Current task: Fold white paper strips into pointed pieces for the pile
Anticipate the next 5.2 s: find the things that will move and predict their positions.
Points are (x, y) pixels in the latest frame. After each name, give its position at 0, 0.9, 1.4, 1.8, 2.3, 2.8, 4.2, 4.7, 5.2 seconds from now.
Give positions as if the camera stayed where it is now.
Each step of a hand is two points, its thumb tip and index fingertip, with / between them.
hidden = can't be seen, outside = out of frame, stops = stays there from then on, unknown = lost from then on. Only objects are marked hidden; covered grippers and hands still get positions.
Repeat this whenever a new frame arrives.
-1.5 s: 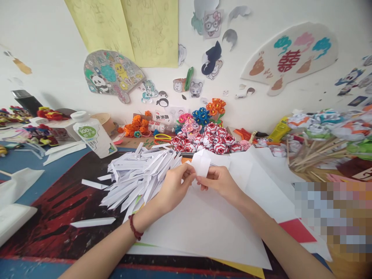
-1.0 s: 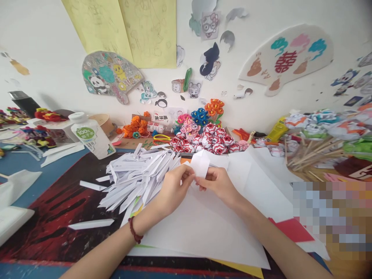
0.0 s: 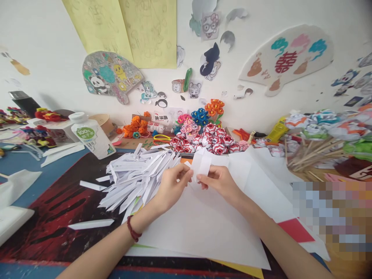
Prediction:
white paper strip: (201, 165) (203, 161) (205, 168) (204, 169) (197, 174) (196, 180) (197, 183) stops
left hand: (193, 172)/(193, 180) (200, 177)/(195, 185) (194, 173)/(193, 184) (192, 172)/(191, 180) (185, 172)/(186, 177) (186, 176)/(185, 180) (187, 187)/(185, 190) stops
right hand: (197, 176)/(196, 178) (200, 173)/(202, 178) (197, 177)/(202, 181) (196, 178)/(200, 181) (205, 168)/(212, 175) (203, 181)/(203, 182) (206, 182)/(206, 187) (207, 182)/(207, 190) (208, 184)/(207, 191)

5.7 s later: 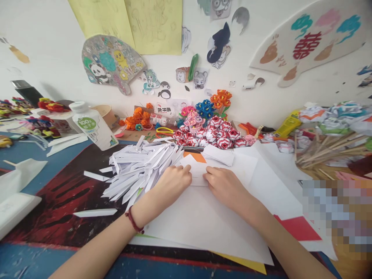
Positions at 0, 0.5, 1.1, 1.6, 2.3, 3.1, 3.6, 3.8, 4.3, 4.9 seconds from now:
white paper strip: (198, 177) (198, 178) (198, 178) (200, 177) (201, 164) (198, 171) (199, 175) stops
left hand: (184, 179)/(183, 184) (191, 173)/(188, 176) (200, 178)/(194, 180) (195, 174)/(193, 178) (197, 172)/(190, 177) (187, 172)/(192, 172) (187, 174)/(189, 177) (187, 175)/(188, 178) stops
right hand: (213, 179)/(210, 186) (205, 174)/(207, 180) (205, 176)/(202, 181) (215, 175)/(208, 178) (202, 170)/(205, 169) (207, 174)/(202, 172) (209, 172)/(205, 178) stops

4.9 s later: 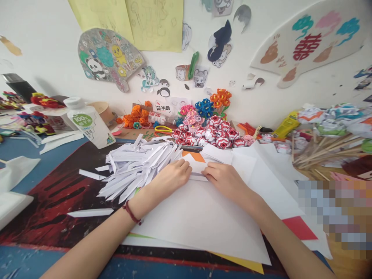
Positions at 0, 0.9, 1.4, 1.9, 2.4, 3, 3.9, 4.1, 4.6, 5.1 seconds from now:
left hand: (186, 175)/(185, 177) (191, 178)/(189, 180) (191, 180)/(189, 181) (190, 181)/(189, 183) (185, 179)/(187, 182) (190, 176)/(189, 179) (189, 180)/(187, 183) (189, 182)/(186, 185) (190, 178)/(188, 182) (196, 178)/(194, 181)
right hand: (208, 172)/(204, 179) (203, 174)/(202, 176) (204, 175)/(205, 179) (208, 176)/(205, 181) (214, 178)/(209, 181) (218, 176)/(210, 180) (210, 178)/(208, 184) (211, 180)/(207, 186) (208, 175)/(209, 183) (208, 172)/(209, 180)

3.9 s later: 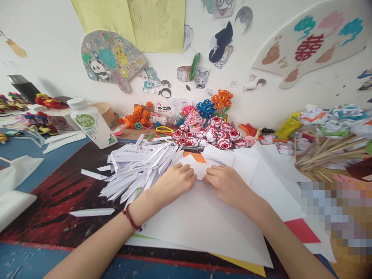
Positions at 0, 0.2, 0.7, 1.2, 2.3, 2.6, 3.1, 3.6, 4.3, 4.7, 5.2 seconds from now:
white paper strip: (200, 178) (198, 180) (200, 178) (203, 178) (135, 180) stops
white paper strip: hidden hidden hidden hidden (213, 153) (198, 172) (197, 172) (199, 167) (202, 164) (199, 163) (198, 166)
left hand: (190, 181)/(188, 184) (190, 182)/(187, 186) (192, 179)/(189, 183) (198, 179)/(195, 181) (176, 158)/(173, 171) (183, 168)/(181, 176) (186, 170)/(186, 168) (190, 171)/(195, 164) (198, 163)/(197, 162) (199, 165)/(194, 170) (191, 161)/(192, 165)
right hand: (211, 179)/(209, 185) (212, 181)/(208, 187) (209, 176)/(210, 184) (209, 173)/(210, 181) (222, 161)/(218, 161) (204, 176)/(210, 172) (202, 178)/(208, 172) (204, 174)/(206, 165) (205, 168)/(205, 171) (207, 165)/(205, 172) (201, 174)/(206, 181)

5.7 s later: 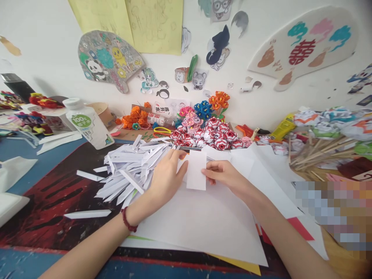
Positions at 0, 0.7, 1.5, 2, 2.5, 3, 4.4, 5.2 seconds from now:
white paper strip: (196, 169) (197, 165) (199, 164) (192, 181) (194, 183) (194, 185) stops
left hand: (185, 162)/(187, 155) (189, 173)/(196, 165) (195, 174)/(200, 166) (194, 166)/(195, 171) (197, 166)/(197, 171) (197, 166)/(195, 171) (197, 165)/(195, 170) (198, 168)/(194, 172)
right hand: (203, 170)/(206, 177) (196, 172)/(196, 185) (201, 166)/(199, 182) (198, 171)/(201, 181) (201, 170)/(204, 180) (200, 172)/(202, 183) stops

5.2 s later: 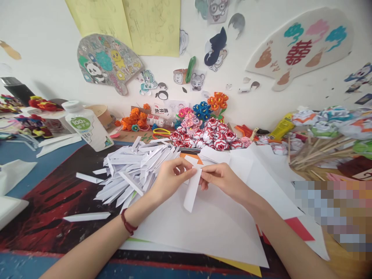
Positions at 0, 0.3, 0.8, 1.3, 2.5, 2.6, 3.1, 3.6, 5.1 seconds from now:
white paper strip: (193, 188) (194, 190) (193, 189) (195, 190) (194, 194) (194, 198) (194, 193) (204, 176) (206, 176)
left hand: (197, 169)/(193, 173) (198, 169)/(193, 174) (196, 169)/(193, 173) (196, 167)/(196, 172) (196, 169)/(192, 180) (198, 171)/(193, 182) (200, 171)/(193, 182) (202, 176)/(196, 185) (203, 191)/(206, 173)
right hand: (201, 173)/(199, 184) (200, 173)/(201, 185) (202, 172)/(202, 184) (202, 171)/(203, 182) (200, 173)/(202, 183) (199, 174)/(203, 187) (200, 169)/(204, 184) (214, 157)/(214, 170) (209, 163)/(216, 176)

